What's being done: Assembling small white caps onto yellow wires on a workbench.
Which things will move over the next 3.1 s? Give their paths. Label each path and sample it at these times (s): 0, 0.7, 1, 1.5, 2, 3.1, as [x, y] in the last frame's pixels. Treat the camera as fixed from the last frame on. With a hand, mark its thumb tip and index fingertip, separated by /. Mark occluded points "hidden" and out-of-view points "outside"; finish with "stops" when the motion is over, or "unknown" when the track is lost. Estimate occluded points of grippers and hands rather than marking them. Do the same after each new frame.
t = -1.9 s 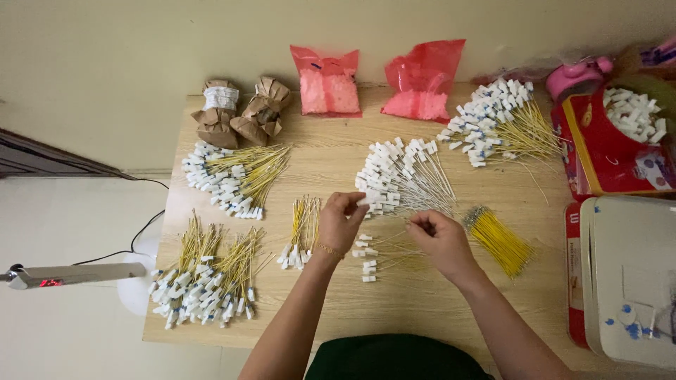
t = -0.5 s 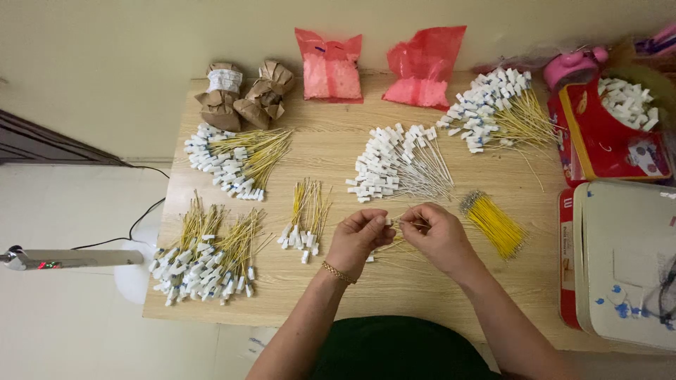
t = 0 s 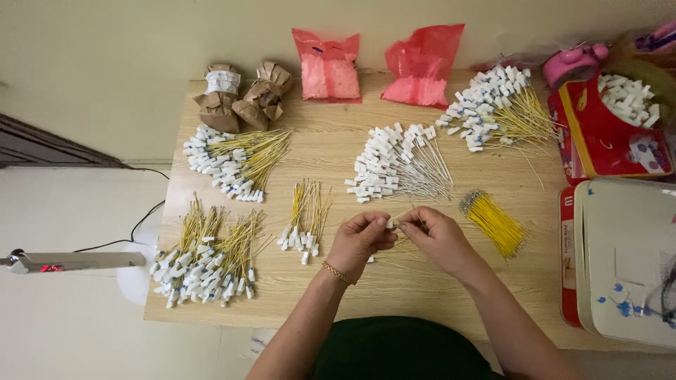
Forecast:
white cap with wire lead: hidden hidden hidden [362, 195] [369, 202] [382, 221]
single yellow wire: hidden hidden hidden [412, 214] [397, 207] [403, 218]
left hand: [381, 220]/[385, 218] [383, 228]/[384, 226] [377, 229]/[374, 227] [369, 212]/[367, 205] [370, 210]/[369, 203] [375, 217]/[379, 212]
right hand: [405, 231]/[403, 227] [397, 234]/[399, 235] [401, 235]/[398, 232] [411, 221]/[408, 217] [392, 210]/[392, 209] [402, 221]/[396, 219]

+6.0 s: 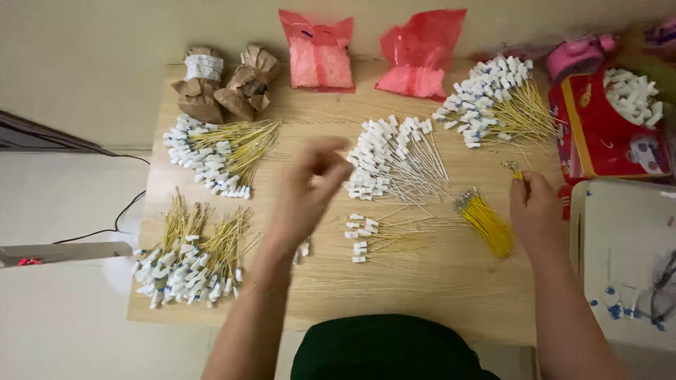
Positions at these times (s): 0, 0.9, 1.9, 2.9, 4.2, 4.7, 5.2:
small bunch of yellow wires: [515, 173] [530, 189] [414, 215] [412, 254] [383, 245] [421, 216] [410, 213]
white cap with wire lead: hidden [361, 196] [394, 218] [373, 258] [361, 252] [352, 232] hidden
left hand: [349, 178]/[346, 154] [359, 201]/[361, 193] [387, 228]/[389, 220] [353, 253]/[365, 241] [354, 254]/[354, 250] [351, 228]/[351, 222] [355, 219]/[355, 212]
right hand: [518, 185]/[519, 179] [526, 197]/[529, 191] [417, 226]/[415, 230] [390, 268]/[391, 256] [378, 254]/[380, 256] [413, 222]/[413, 221] [398, 219]/[401, 230]

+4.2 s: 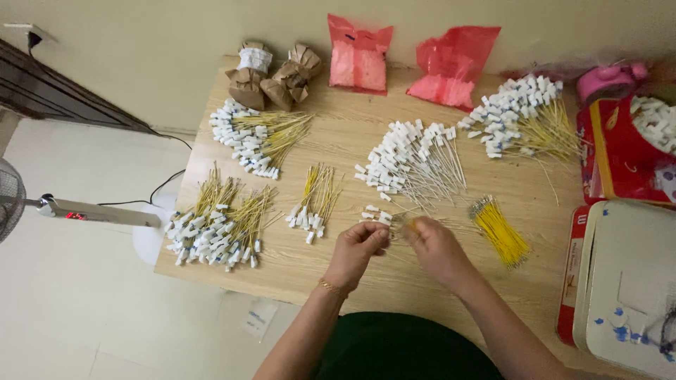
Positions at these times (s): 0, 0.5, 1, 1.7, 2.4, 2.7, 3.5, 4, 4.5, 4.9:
small bunch of yellow wires: [412, 226] [451, 204] [442, 198] [438, 202] [443, 212] [436, 217] [437, 210] [429, 215] [414, 221] [460, 202]
white cap with wire lead: [390, 233] [381, 220] hidden hidden hidden hidden hidden hidden hidden hidden
white cap with wire lead: hidden hidden [381, 200] [403, 214] [404, 216] [404, 220] [400, 215] [403, 216] [399, 225] [377, 229]
left hand: [384, 234]/[384, 231] [379, 217]/[380, 211] [385, 206]/[386, 200] [401, 212]/[404, 212] [397, 211]/[402, 209] [396, 212]/[400, 211] [390, 208]/[396, 208] [393, 213]/[396, 211] [392, 222]/[391, 221] [376, 234]/[375, 229]
right hand: [407, 234]/[408, 237] [443, 209]/[442, 209] [429, 202]/[431, 213] [424, 211]/[423, 217] [422, 226]/[428, 223] [420, 229]/[426, 228] [425, 219]/[430, 218] [418, 223]/[422, 225] [409, 228]/[413, 231] [450, 212]/[448, 216]

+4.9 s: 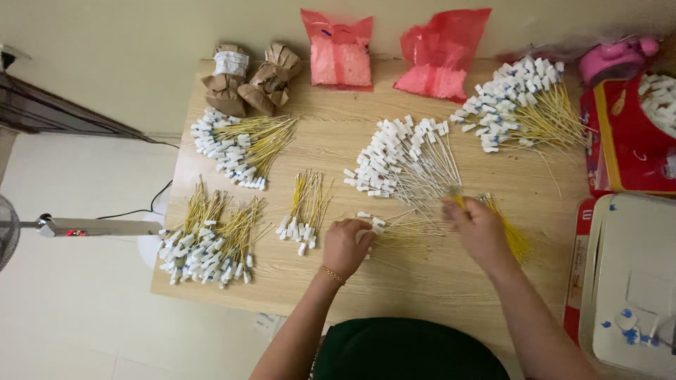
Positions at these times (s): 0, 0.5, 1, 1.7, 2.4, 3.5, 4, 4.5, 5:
small bunch of yellow wires: [458, 202] [449, 209] [430, 211] [423, 216] [411, 216] [446, 217] [427, 203] [416, 215] [425, 216]
white cap with wire lead: hidden [368, 190] [381, 209] [387, 218] [394, 220] hidden hidden hidden hidden
white cap with wire lead: hidden hidden hidden hidden hidden [387, 204] [407, 207] [398, 219] [392, 217]
left hand: [375, 234]/[373, 230] [374, 205]/[373, 197] [385, 215]/[384, 202] [383, 220]/[386, 208] [387, 221]/[389, 212] [390, 213]/[386, 204] [400, 211]/[403, 203] [392, 215]/[392, 210] [382, 213]/[387, 210]
right hand: [448, 213]/[446, 216] [432, 218]/[435, 218] [414, 221]/[415, 219] [409, 226]/[414, 224] [405, 223]/[405, 222] [438, 226]/[437, 225] [421, 211]/[418, 218] [410, 223]/[410, 226] [409, 228]/[411, 233]

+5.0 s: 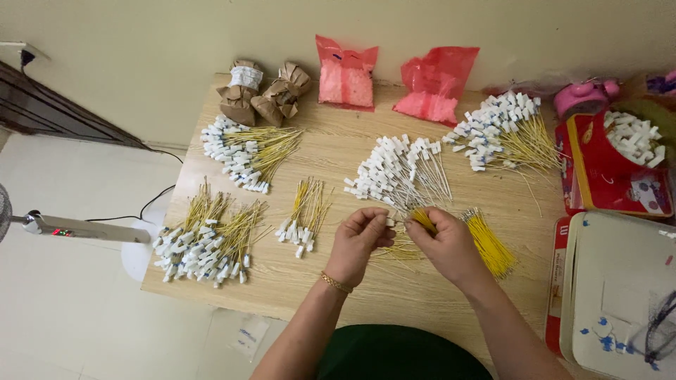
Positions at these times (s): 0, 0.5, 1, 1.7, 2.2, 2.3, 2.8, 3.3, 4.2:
small bunch of yellow wires: [421, 217] [421, 219] [418, 220] [403, 230] [459, 219] [453, 222] [438, 221] [424, 221] [417, 225]
white cap with wire lead: [390, 222] [389, 221] [397, 224] [389, 238] hidden hidden hidden hidden hidden
white cap with wire lead: hidden hidden hidden hidden hidden hidden [355, 203] [364, 209] [396, 230]
left hand: [382, 217]/[385, 215] [379, 216]/[384, 212] [386, 221]/[390, 218] [383, 237]/[384, 235] [368, 218]/[369, 209] [359, 207]/[360, 194] [349, 210]/[355, 201] [364, 216]/[363, 209] [391, 225]/[393, 226]
right hand: [407, 228]/[409, 233] [408, 228]/[413, 234] [406, 228]/[411, 236] [402, 237]/[406, 245] [451, 220]/[450, 225] [445, 225]/[447, 230] [436, 226]/[432, 224] [423, 223]/[418, 230] [405, 236]/[406, 233]

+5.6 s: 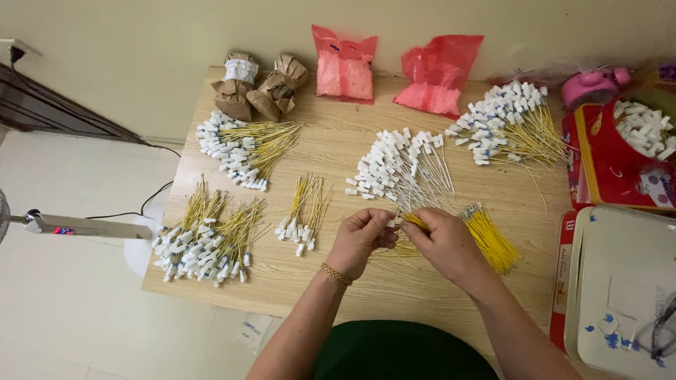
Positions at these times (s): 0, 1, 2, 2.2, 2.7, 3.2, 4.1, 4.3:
small bunch of yellow wires: [414, 220] [403, 224] [435, 212] [424, 211] [418, 219] [419, 222] [404, 233] [402, 237]
white cap with wire lead: hidden hidden [375, 201] [379, 206] [385, 220] [386, 222] [389, 236] [387, 240]
left hand: [383, 212]/[391, 217] [385, 228]/[385, 229] [376, 210]/[375, 204] [380, 212]/[377, 205] [377, 215]/[384, 213] [376, 213]/[385, 214] [383, 232]/[386, 231] [382, 236]/[384, 236]
right hand: [408, 230]/[410, 229] [402, 234]/[403, 232] [423, 223]/[421, 219] [411, 223]/[410, 217] [403, 229]/[408, 226] [407, 230]/[407, 227] [400, 241]/[404, 239] [398, 245]/[401, 244]

